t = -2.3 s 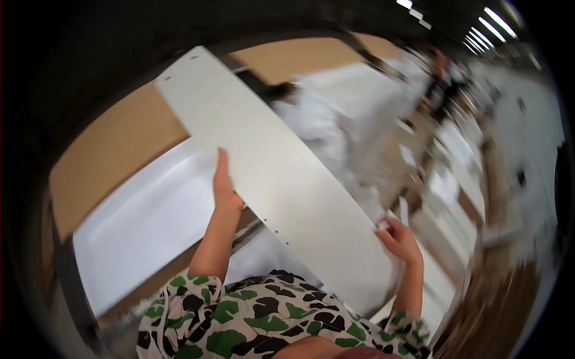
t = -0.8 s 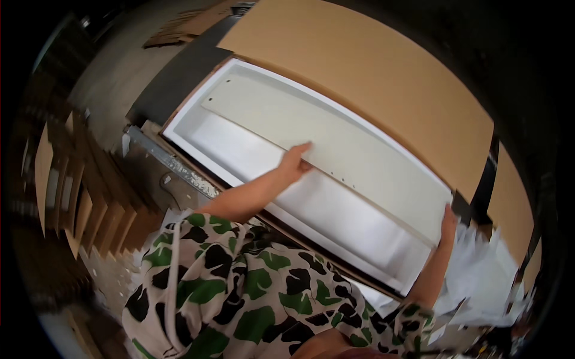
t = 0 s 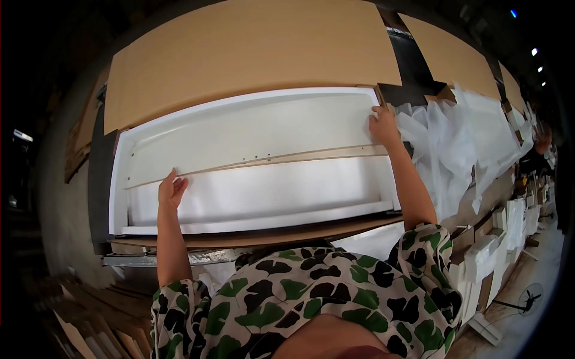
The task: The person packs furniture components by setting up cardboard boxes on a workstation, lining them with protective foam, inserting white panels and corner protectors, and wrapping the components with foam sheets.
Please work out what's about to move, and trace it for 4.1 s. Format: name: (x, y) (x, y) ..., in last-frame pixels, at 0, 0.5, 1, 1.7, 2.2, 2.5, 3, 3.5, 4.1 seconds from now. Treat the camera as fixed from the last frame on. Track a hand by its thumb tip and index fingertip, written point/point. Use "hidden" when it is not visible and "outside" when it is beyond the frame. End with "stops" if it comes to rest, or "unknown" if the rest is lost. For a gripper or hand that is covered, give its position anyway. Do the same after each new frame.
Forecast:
long white panel with drilled holes: (252, 135) (267, 132) (279, 132) (275, 128) (294, 138) (231, 127) (231, 127) (231, 127) hidden
left hand: (172, 169)/(175, 171) (196, 181)/(180, 164) (185, 183)/(178, 162) (190, 172)/(184, 154) (249, 167)/(245, 144) (244, 145)/(241, 134) (317, 164)/(322, 157) (347, 190)/(355, 185) (353, 195)/(359, 191)
right hand: (371, 114)/(374, 107) (361, 160)/(361, 124) (354, 161)/(355, 135) (356, 150)/(357, 135) (428, 256)/(434, 253) (359, 325)/(360, 328) (361, 315)/(364, 318) (371, 292)/(380, 295) (345, 291)/(350, 296)

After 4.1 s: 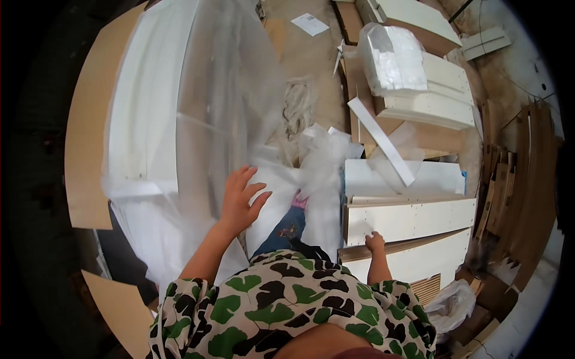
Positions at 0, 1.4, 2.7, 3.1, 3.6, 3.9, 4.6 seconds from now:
left hand: (263, 193)/(261, 185) (293, 25)/(290, 24) (305, 1)/(305, 3) (320, 5)/(318, 7) (320, 6)/(316, 8) (318, 9)/(315, 11) (321, 3)/(318, 7)
right hand: (364, 235)/(371, 231) (351, 48)/(352, 53) (361, 89)/(362, 93) (364, 93)/(366, 96) (362, 91)/(366, 94) (361, 90)/(365, 93) (363, 82)/(369, 84)

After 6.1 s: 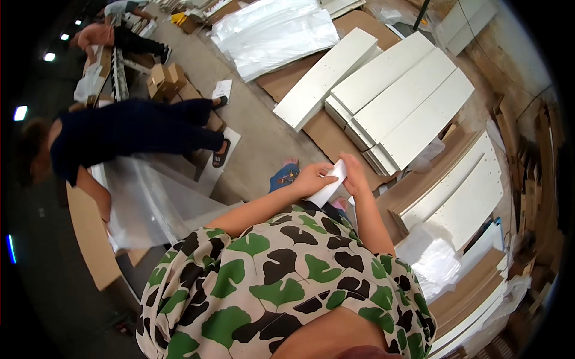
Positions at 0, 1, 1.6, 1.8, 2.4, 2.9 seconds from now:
white foam strip: (329, 184) (331, 134) (286, 148) (276, 142) stops
long white panel with drilled holes: (384, 72) (363, 82) (337, 75) (325, 70) (320, 82) (322, 74)
left hand: (334, 176)/(333, 167) (347, 93)/(343, 92) (316, 92)/(305, 97) (301, 87)/(294, 94) (293, 105)/(286, 108) (292, 90)/(288, 101)
right hand: (342, 151)/(339, 154) (348, 115)/(361, 122) (302, 131)/(304, 135) (291, 124)/(296, 129) (292, 127)/(308, 133) (291, 122)/(304, 129)

